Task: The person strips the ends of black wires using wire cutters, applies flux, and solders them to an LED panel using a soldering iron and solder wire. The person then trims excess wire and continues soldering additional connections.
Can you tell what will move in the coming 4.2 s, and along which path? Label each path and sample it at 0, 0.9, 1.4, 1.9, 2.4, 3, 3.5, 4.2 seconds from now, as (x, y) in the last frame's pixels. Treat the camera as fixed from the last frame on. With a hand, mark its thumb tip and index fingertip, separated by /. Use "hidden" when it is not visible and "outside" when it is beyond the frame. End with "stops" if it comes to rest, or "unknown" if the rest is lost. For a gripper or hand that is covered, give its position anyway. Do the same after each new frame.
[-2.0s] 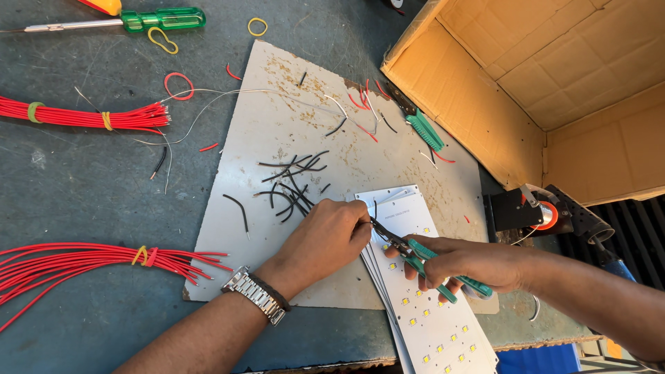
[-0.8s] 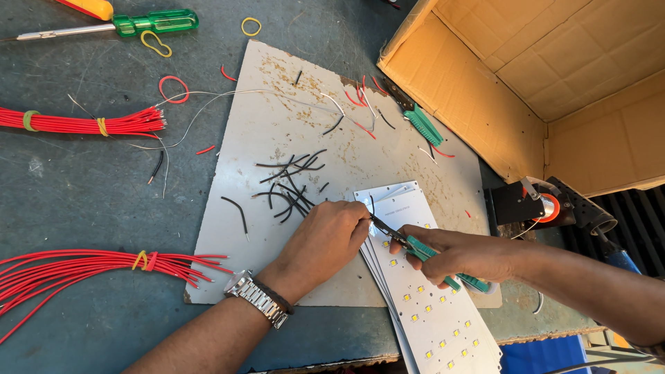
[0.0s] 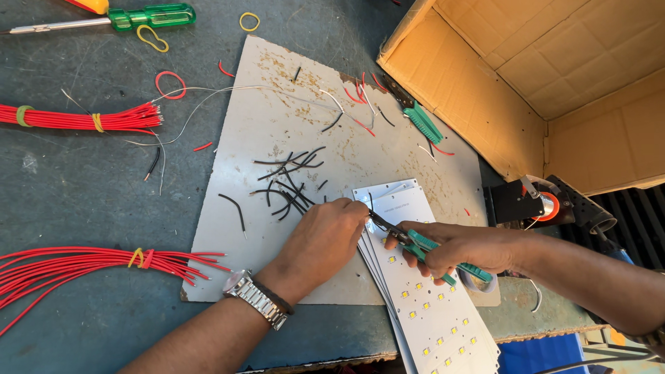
green-handled wire cutters: (416, 244) (412, 242) (442, 191) (413, 243) stops
right hand: (428, 273)/(388, 253) (424, 270)/(389, 253) (451, 226)/(408, 192) (425, 275)/(387, 249) (420, 277)/(387, 253) (411, 280)/(389, 247) (414, 278)/(393, 251) (414, 274)/(398, 245)

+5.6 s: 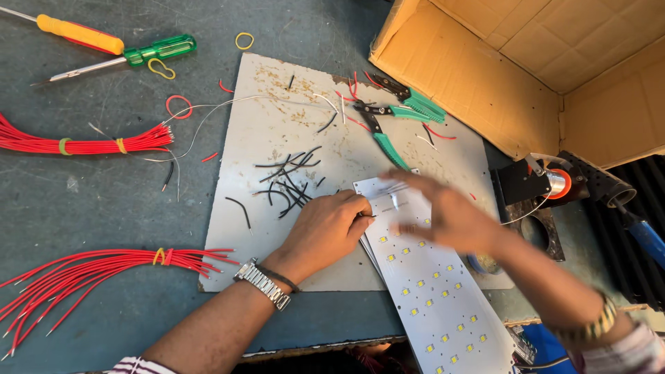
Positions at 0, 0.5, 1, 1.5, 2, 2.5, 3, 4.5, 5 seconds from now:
short black wire: (367, 214) (364, 227) (364, 220) (365, 213) (365, 206) (365, 206) (366, 205) stops
small blue flux cup: (485, 261) (485, 261) (485, 261) (484, 261) (405, 222) (395, 216) (399, 214) (398, 215) (398, 222)
left hand: (369, 220)/(363, 218) (361, 234)/(355, 232) (360, 240)/(357, 232) (361, 235)/(358, 229) (363, 226)/(363, 222) (364, 220)/(358, 219) (364, 219)/(360, 218) stops
right hand: (395, 234)/(387, 175) (375, 280)/(384, 195) (410, 257)/(423, 187) (475, 285)/(510, 240) (404, 249)/(431, 188) (393, 240)/(416, 183) (394, 239)/(419, 180) (396, 238)/(418, 185) (395, 242)/(419, 190)

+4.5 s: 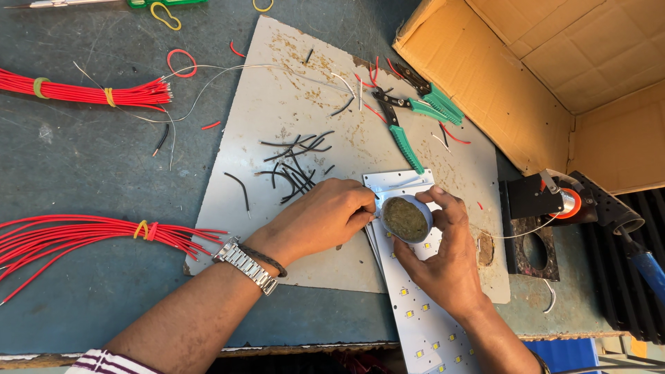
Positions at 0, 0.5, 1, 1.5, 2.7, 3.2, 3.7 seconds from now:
small blue flux cup: (405, 218) (404, 225) (405, 227) (402, 221) (487, 219) stops
left hand: (371, 217)/(366, 215) (372, 218)/(367, 214) (372, 216)/(367, 213) (371, 215)/(365, 210) (370, 220)/(363, 217) (367, 224)/(363, 220) (366, 229)/(366, 221)
right hand: (398, 242)/(434, 188) (396, 246)/(435, 195) (397, 250)/(434, 196) (394, 244)/(433, 189) (474, 231)/(539, 198) (395, 300)/(398, 243) (396, 303)/(397, 248)

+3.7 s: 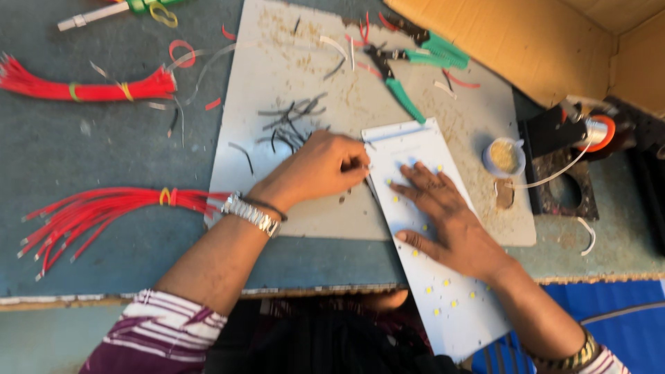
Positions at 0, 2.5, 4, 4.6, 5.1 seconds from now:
blue-handled soldering iron: hidden hidden (544, 179) (595, 226) (653, 288)
length of silver solder wire: (231, 48) (231, 48) (231, 48) (231, 48) (250, 52)
left hand: (363, 172)/(363, 165) (364, 174)/(360, 171) (366, 177)/(363, 172) (341, 85)/(339, 80) (364, 67)/(359, 66)
right hand: (398, 236)/(394, 186) outside (536, 207)/(533, 188) (545, 242)/(592, 233) (641, 309)/(658, 292)

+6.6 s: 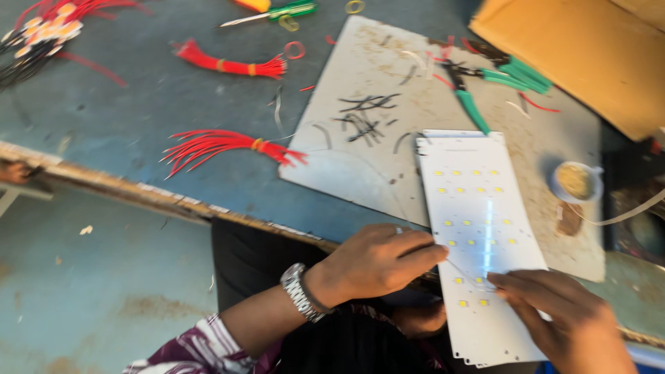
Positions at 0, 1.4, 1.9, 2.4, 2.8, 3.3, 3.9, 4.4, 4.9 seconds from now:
length of silver solder wire: (455, 266) (641, 261) (400, 357) (313, 373) outside outside outside outside outside
left hand: (425, 266)/(443, 252) (335, 111)/(334, 100) (187, 303)/(191, 303) (217, 292)/(217, 259) outside outside outside outside outside/(448, 365)
right hand: (499, 297)/(494, 274) outside outside outside outside outside outside outside outside

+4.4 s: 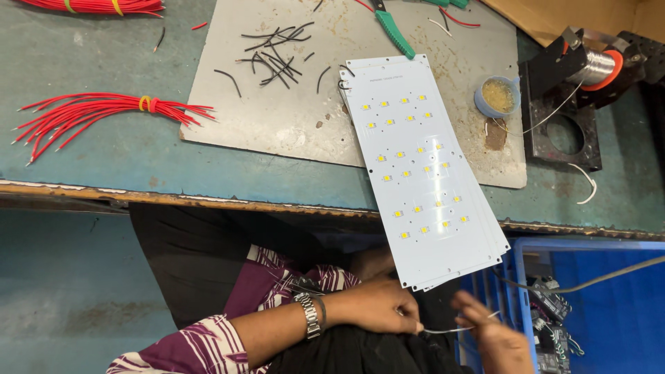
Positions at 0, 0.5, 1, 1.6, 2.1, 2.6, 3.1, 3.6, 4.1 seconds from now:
length of silver solder wire: (442, 331) (439, 306) (435, 307) (436, 312) (435, 308) (432, 299) (424, 310) (422, 316) (427, 306)
left hand: (416, 330)/(409, 329) (413, 297)/(408, 285) (422, 302)/(421, 287) (417, 297)/(417, 280) (414, 311)/(411, 307) (415, 307)/(414, 301) (407, 294)/(410, 280) (406, 305)/(399, 292) (408, 310)/(404, 303)
right hand: (478, 329)/(468, 312) (474, 331)/(473, 325) (456, 327)/(461, 325) (475, 331)/(464, 347) (495, 332)/(465, 308) (458, 332)/(453, 305) (424, 329)/(434, 325) (442, 329)/(433, 329) (452, 330)/(425, 311)

